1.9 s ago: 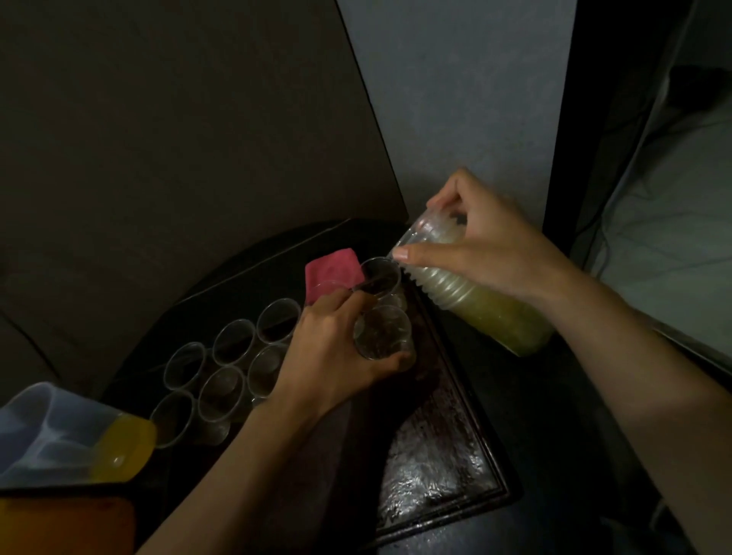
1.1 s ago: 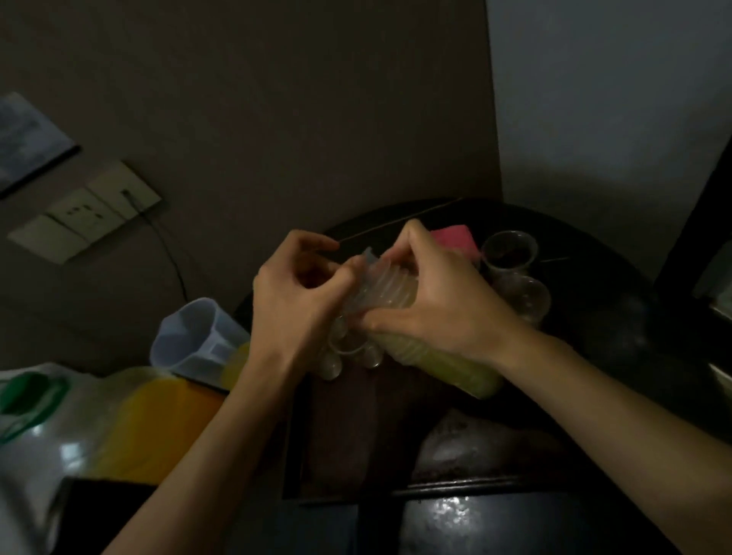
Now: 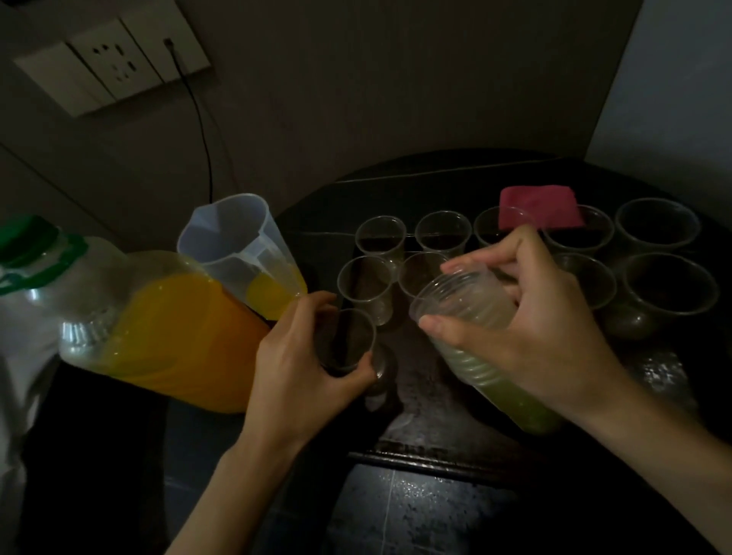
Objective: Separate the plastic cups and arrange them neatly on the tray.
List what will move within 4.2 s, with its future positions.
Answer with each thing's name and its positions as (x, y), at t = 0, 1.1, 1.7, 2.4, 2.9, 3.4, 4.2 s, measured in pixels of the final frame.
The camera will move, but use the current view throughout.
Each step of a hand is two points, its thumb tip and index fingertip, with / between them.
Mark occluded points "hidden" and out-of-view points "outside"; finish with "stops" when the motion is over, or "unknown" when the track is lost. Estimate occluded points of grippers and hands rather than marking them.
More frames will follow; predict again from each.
stack of clear plastic cups: (486, 343) (497, 340) (491, 332) (595, 371) (614, 319) (625, 310) (625, 309)
clear plastic cup: (352, 347) (360, 339) (373, 340) stops
clear plastic cup: hidden hidden (454, 308) (403, 264) (444, 312) (441, 340) (437, 335)
left hand: (377, 360)/(343, 299) (382, 354)/(353, 305) (479, 313)/(458, 294) (377, 249)/(360, 227) (463, 347)/(419, 275) (465, 371)/(422, 309) (471, 362)/(426, 306)
right hand: (425, 325)/(465, 261) (439, 316)/(492, 249) (444, 354)/(475, 269) (540, 332)/(583, 282) (582, 269)/(637, 219) (599, 258)/(651, 216) (602, 253)/(658, 215)

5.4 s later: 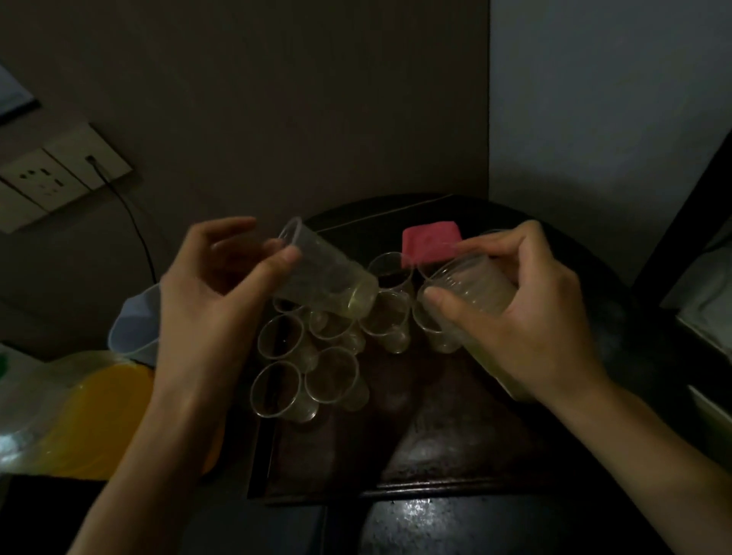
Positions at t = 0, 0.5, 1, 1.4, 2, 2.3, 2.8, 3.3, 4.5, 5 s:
stack of clear plastic cups: (480, 315) (491, 304) (492, 305) (489, 306) (479, 313) (490, 293) (538, 297) (601, 285) (591, 278) (589, 278)
clear plastic cup: (324, 275) (386, 368) (394, 373) (394, 373) (408, 373) (416, 373) (431, 374) stops
clear plastic cup: hidden hidden hidden hidden hidden hidden (510, 274) (427, 218) (453, 368) (454, 368)
left hand: (286, 256)/(259, 209) (411, 388)/(381, 330) (417, 397)/(387, 327) (420, 396)/(385, 322) (486, 356)/(455, 288) (498, 347)/(472, 280) (530, 249)/(502, 241) (414, 203)/(362, 149) (478, 394)/(450, 328) (479, 396)/(456, 332)
right hand: (426, 294)/(473, 246) (455, 263)/(502, 227) (450, 262)/(499, 227) (450, 266)/(497, 229) (444, 273)/(489, 232) (471, 270)/(498, 234) (493, 296)/(514, 246) (571, 252)/(596, 210) (579, 243)/(590, 202) (574, 247)/(590, 208)

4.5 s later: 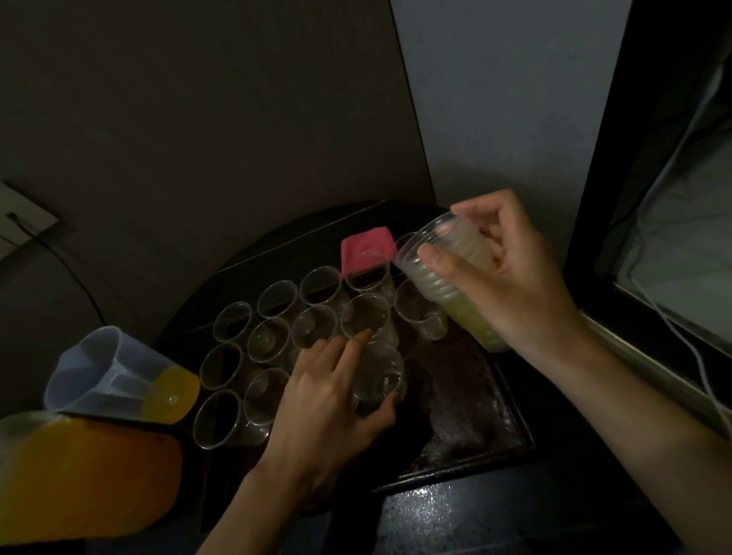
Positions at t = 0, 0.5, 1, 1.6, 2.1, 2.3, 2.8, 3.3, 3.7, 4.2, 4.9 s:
stack of clear plastic cups: (452, 278) (450, 278) (437, 298) (483, 291) (529, 274) (529, 272) (526, 266) (522, 269) (502, 274) (333, 310) (227, 427)
clear plastic cup: (376, 373) (377, 373) (322, 410) stops
clear plastic cup: hidden hidden (408, 286) (384, 246) (436, 319) (442, 340) (441, 358) (441, 358) (426, 366) stops
left hand: (393, 395)/(367, 336) (396, 396)/(372, 339) (383, 250)/(398, 260) (364, 220)/(355, 219) (475, 349)/(436, 281) (477, 373)/(447, 302) (473, 391)/(443, 324) (475, 390)/(442, 327) (470, 351)/(438, 304) (317, 334)/(323, 311) (173, 443)/(205, 404)
right hand: (426, 251)/(449, 208) (424, 255)/(449, 213) (396, 288)/(425, 247) (429, 293)/(463, 246) (491, 233)/(509, 209) (499, 228)/(515, 204) (500, 218)/(523, 196) (494, 224)/(516, 198) (472, 228)/(505, 209) (316, 297)/(331, 254) (185, 466)/(208, 389)

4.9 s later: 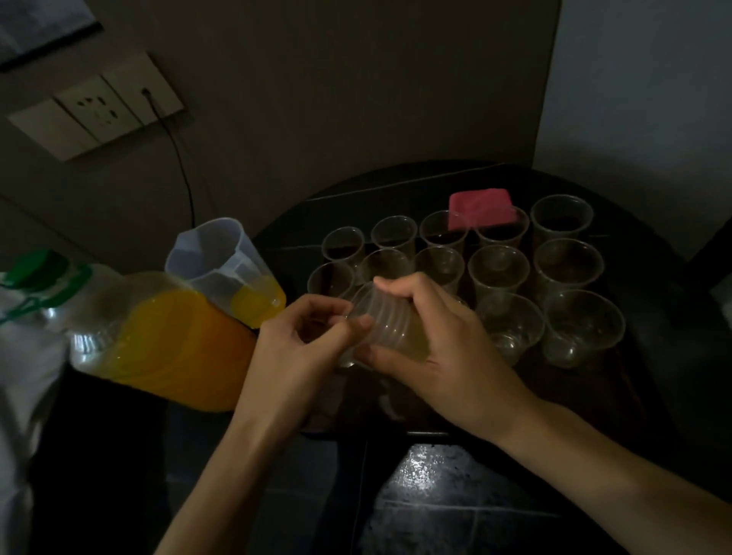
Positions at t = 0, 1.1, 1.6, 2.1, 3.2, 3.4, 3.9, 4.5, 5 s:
stack of clear plastic cups: (395, 326) (399, 326) (381, 337) (369, 356) (465, 344) (511, 320) (512, 316) (504, 315) (461, 360)
clear plastic cup: (366, 320) (313, 385) (316, 388) hidden (311, 387) stops
clear plastic cup: hidden hidden hidden (343, 355) (319, 320) (343, 358) (381, 388) (384, 386) (394, 386)
left hand: (358, 323)/(358, 302) (333, 414)/(309, 343) (326, 417)/(307, 348) (357, 355)/(351, 322) (294, 322)/(277, 270) (362, 373)/(334, 305) (413, 413)/(373, 349) (417, 406)/(379, 348) (458, 376)/(425, 316)
right hand: (359, 349)/(372, 287) (380, 321)/(397, 271) (371, 332)/(387, 278) (347, 391)/(365, 324) (445, 374)/(467, 295) (492, 326)/(527, 256) (494, 319)/(532, 249) (490, 318)/(523, 251) (434, 405)/(447, 332)

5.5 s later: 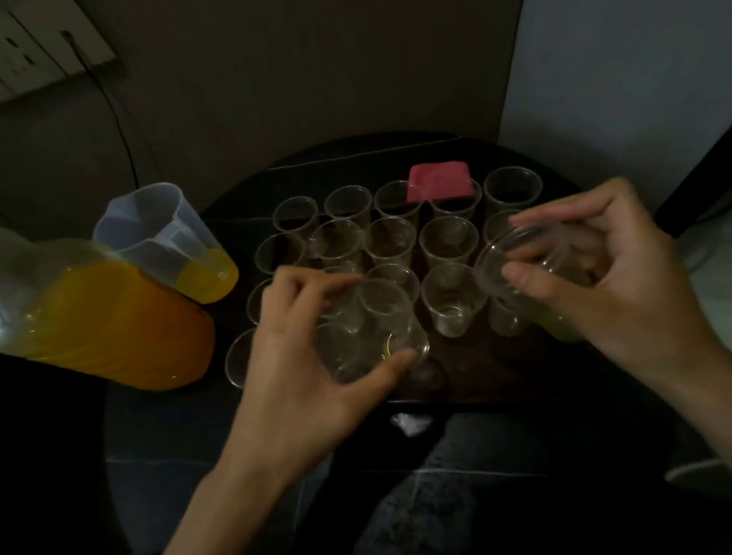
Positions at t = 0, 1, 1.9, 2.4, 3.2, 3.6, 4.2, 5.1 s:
stack of clear plastic cups: (532, 278) (557, 278) (545, 280) (547, 280) (645, 346) (585, 351) (565, 358) (568, 360)
clear plastic cup: (375, 332) (398, 353) (398, 351) (389, 360) stops
clear plastic cup: hidden hidden hidden (491, 276) (465, 322) (462, 350) (466, 355) (458, 364)
left hand: (412, 364)/(371, 280) (431, 383)/(384, 311) (437, 379)/(391, 320) (548, 277)/(498, 248) (538, 350)/(483, 262) (509, 380)/(475, 311) (520, 393)/(481, 322) (522, 362)/(479, 306)
right hand: (516, 263)/(548, 209) (533, 262)/(558, 213) (515, 271)/(548, 214) (479, 323)/(526, 245) (600, 405)/(584, 280) (542, 397)/(555, 291) (527, 398)/(546, 301) (532, 356)/(549, 268)

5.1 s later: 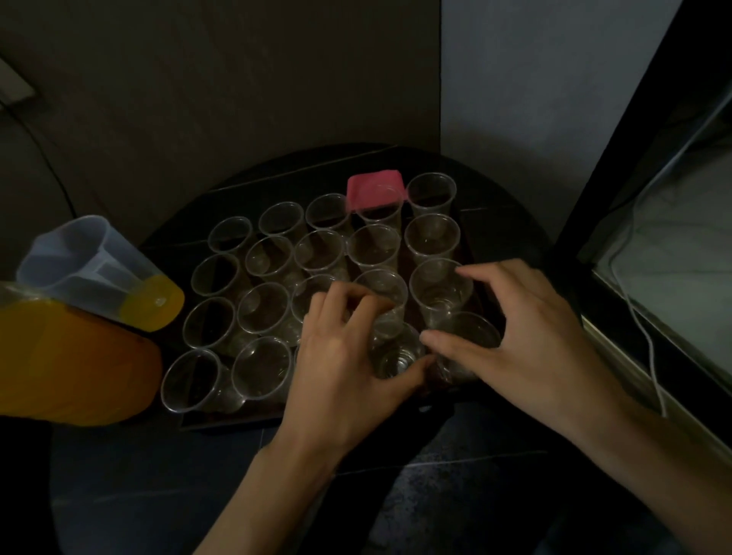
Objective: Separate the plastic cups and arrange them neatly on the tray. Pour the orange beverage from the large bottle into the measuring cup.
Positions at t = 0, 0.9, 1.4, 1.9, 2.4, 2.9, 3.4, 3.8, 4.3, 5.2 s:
large bottle of orange drink: (69, 360) outside outside outside outside outside outside outside outside outside
green bottle cap: hidden outside outside outside outside (79, 465) (136, 456) (110, 464) stops
left hand: (429, 355)/(392, 307) outside (58, 368)/outside (3, 396)/outside (43, 392)/outside (62, 392)/outside (65, 391)/outside (62, 390)/outside (79, 377)/outside outside
right hand: (426, 349)/(449, 267) outside outside outside outside (72, 471)/(87, 440) (144, 468)/(134, 422) (13, 392)/outside outside outside

